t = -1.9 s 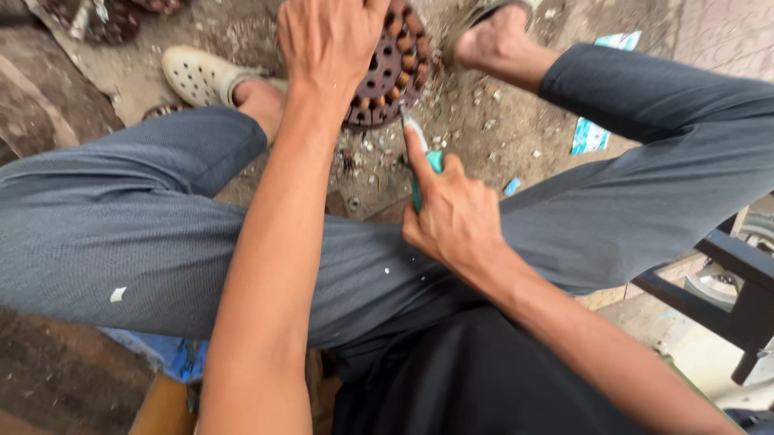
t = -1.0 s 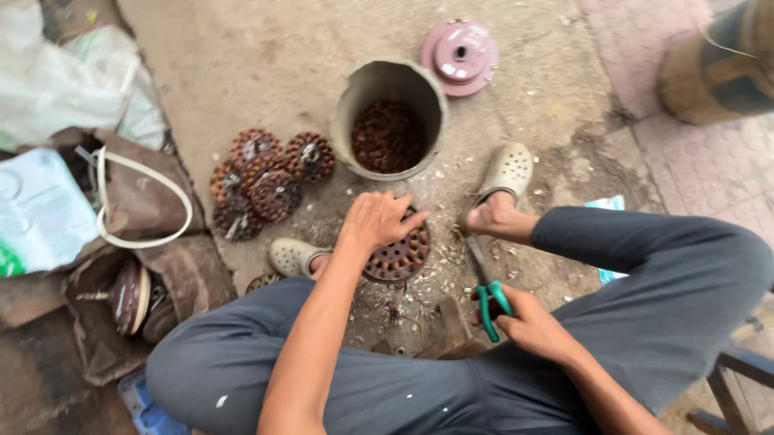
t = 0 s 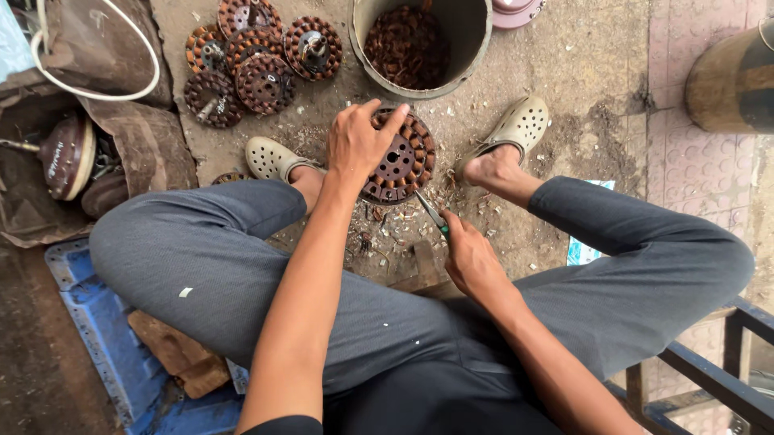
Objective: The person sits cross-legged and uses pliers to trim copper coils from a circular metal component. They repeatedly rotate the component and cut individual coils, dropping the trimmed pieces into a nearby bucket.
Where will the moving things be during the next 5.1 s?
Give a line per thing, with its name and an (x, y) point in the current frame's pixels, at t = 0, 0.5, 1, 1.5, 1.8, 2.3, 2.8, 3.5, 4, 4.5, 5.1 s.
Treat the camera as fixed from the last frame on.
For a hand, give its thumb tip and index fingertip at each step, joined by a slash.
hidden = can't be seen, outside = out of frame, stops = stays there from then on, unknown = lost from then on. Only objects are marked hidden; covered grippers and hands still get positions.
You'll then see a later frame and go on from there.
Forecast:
green-handled needle-nose pliers: (440, 224) (437, 224) (438, 237) (434, 226) (434, 227) (457, 204) (468, 152) (485, 72) (459, 190) (451, 212) (452, 218)
left hand: (405, 112)/(375, 105) (408, 119)/(377, 112) (409, 121)/(377, 110) (413, 121)/(380, 109) (415, 122)/(381, 108) (416, 121)/(384, 107) outside (407, 118)/(378, 106) (403, 118)/(374, 103) (378, 116)/(354, 107) (396, 126)/(361, 108)
right hand: (454, 247)/(447, 206) (449, 243)/(439, 214) (445, 248)/(439, 239) (437, 237)/(429, 229) (448, 221)/(420, 229) (463, 226)/(470, 194) (519, 43)/(525, 25) (489, 113)/(491, 72) (463, 226)/(454, 194) (466, 237)/(449, 201) (465, 236)/(452, 210)

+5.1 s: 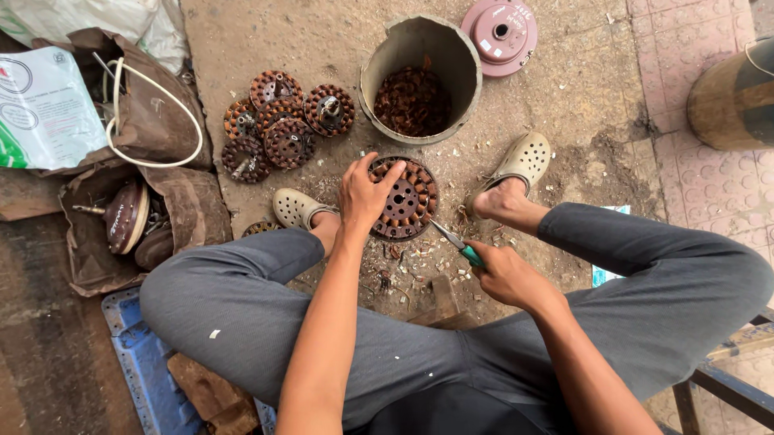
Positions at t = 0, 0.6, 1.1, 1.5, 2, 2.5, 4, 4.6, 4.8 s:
green-handled needle-nose pliers: (464, 249) (457, 240) (461, 237) (445, 259) (447, 254) (456, 252) (473, 129) (471, 227) (473, 247)
left hand: (403, 167)/(372, 154) (404, 167)/(374, 155) (417, 171)/(385, 148) (416, 175)/(386, 152) (416, 172)/(386, 150) (419, 174)/(388, 150) (421, 173)/(388, 145) stops
right hand: (478, 266)/(464, 242) (474, 255)/(463, 230) (470, 249)/(462, 223) (450, 259)/(435, 270) (453, 257)/(428, 256) (476, 270)/(456, 236) (484, 145)/(485, 129) (481, 261)/(454, 227) (481, 272)/(460, 245)

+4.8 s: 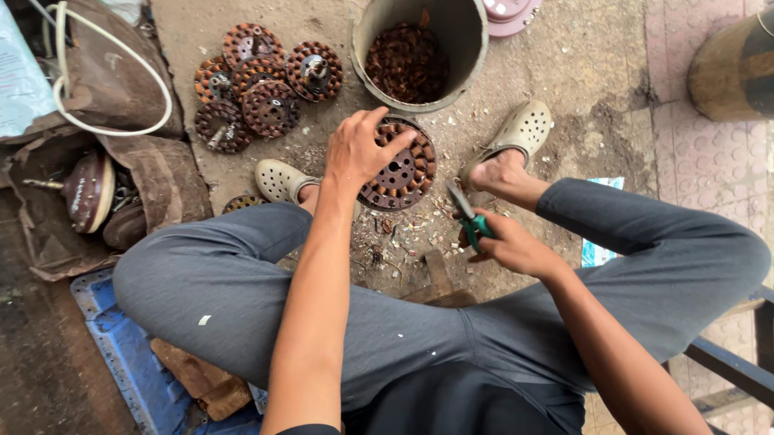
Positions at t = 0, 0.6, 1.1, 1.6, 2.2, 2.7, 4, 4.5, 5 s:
green-handled needle-nose pliers: (470, 219) (466, 215) (475, 219) (462, 212) (465, 200) (462, 195) (472, 205) (456, 224) (530, 238)
small copper coil piece: hidden hidden hidden hidden hidden hidden (433, 192) (443, 187) (523, 184)
left hand: (414, 136)/(380, 108) (414, 136)/(380, 108) (415, 138)/(383, 113) (415, 137)/(382, 113) (424, 138)/(394, 110) (430, 141)/(402, 112) (436, 148)/(407, 113) (417, 139)/(376, 107) (421, 143)/(387, 115)
right hand: (479, 245)/(457, 217) (486, 238)/(476, 200) (488, 237)/(474, 204) (484, 238)/(475, 205) (483, 214)/(463, 186) (477, 207)/(459, 185) (473, 222)/(480, 185) (470, 223)/(453, 246) (521, 261)/(505, 271)

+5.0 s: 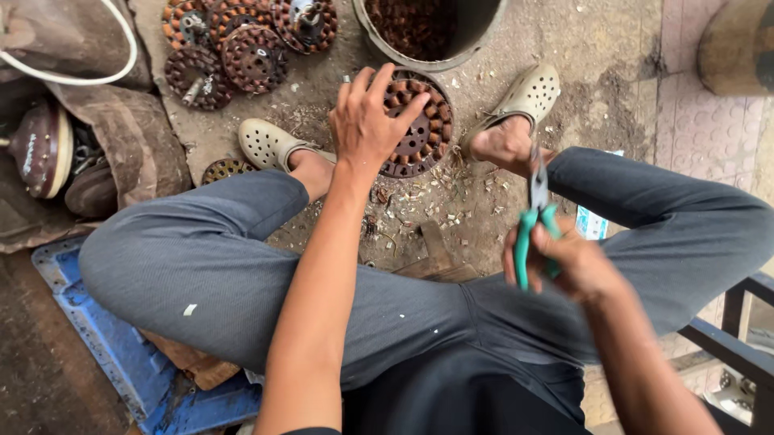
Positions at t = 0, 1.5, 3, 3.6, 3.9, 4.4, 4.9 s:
green-handled needle-nose pliers: (538, 208) (465, 199) (449, 185) (460, 189) (455, 189) (441, 189) (446, 198)
left hand: (425, 102)/(388, 69) (419, 101)/(391, 58) (427, 94)/(393, 51) (435, 98)/(405, 51) (432, 101)/(404, 53) (425, 98)/(396, 55) (431, 104)/(403, 62)
right hand: (528, 232)/(509, 241) (470, 229)/(458, 183) (449, 203)/(450, 172) (464, 198)/(448, 195) (471, 227)/(427, 190) (446, 223)/(437, 180) (460, 225)/(446, 176)

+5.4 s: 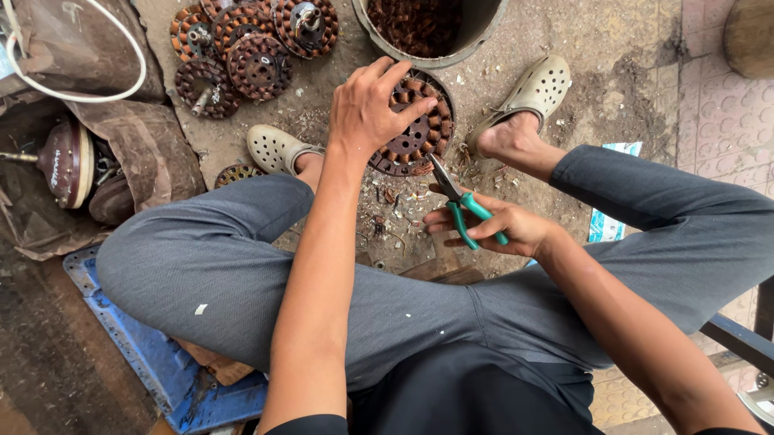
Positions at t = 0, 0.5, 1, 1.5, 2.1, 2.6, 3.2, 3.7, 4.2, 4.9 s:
green-handled needle-nose pliers: (458, 199) (456, 196) (465, 191) (496, 187) (478, 77) (492, 63) (466, 157) (456, 146) (502, 122) (531, 58)
round metal stator with copper coils: (403, 123) (404, 125) (406, 125) (406, 124) (404, 120) (403, 122) (398, 153) (397, 165) (393, 145) (399, 125)
small copper coil piece: hidden hidden hidden (498, 134) (453, 41) hidden hidden hidden hidden hidden
left hand: (435, 105)/(405, 62) (434, 105)/(405, 63) (436, 104)/(407, 61) (437, 103)/(407, 59) (399, 85)/(377, 62) (389, 76)/(369, 59) (388, 106)/(360, 94) (384, 122)/(356, 104) (382, 96)/(354, 88) (395, 81)/(362, 67)
right hand: (471, 237)/(436, 190) (468, 228)/(436, 202) (474, 191)/(437, 194) (489, 228)/(464, 183) (481, 93)/(489, 75) (485, 103)/(477, 58) (456, 167)/(463, 153) (445, 149)/(456, 144) (494, 110)/(500, 108) (517, 70)/(512, 55)

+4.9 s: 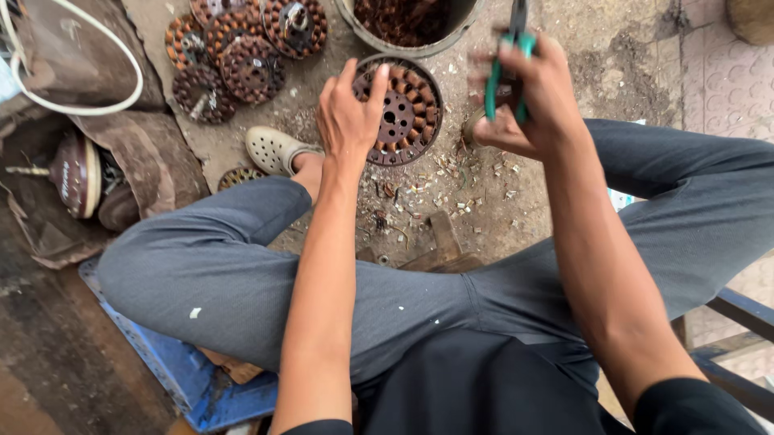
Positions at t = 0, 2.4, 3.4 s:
green-handled needle-nose pliers: (516, 39) (462, 167) (463, 167)
right hand: (502, 52)/(498, 37) (504, 194)/(437, 167) (485, 192)/(449, 190)

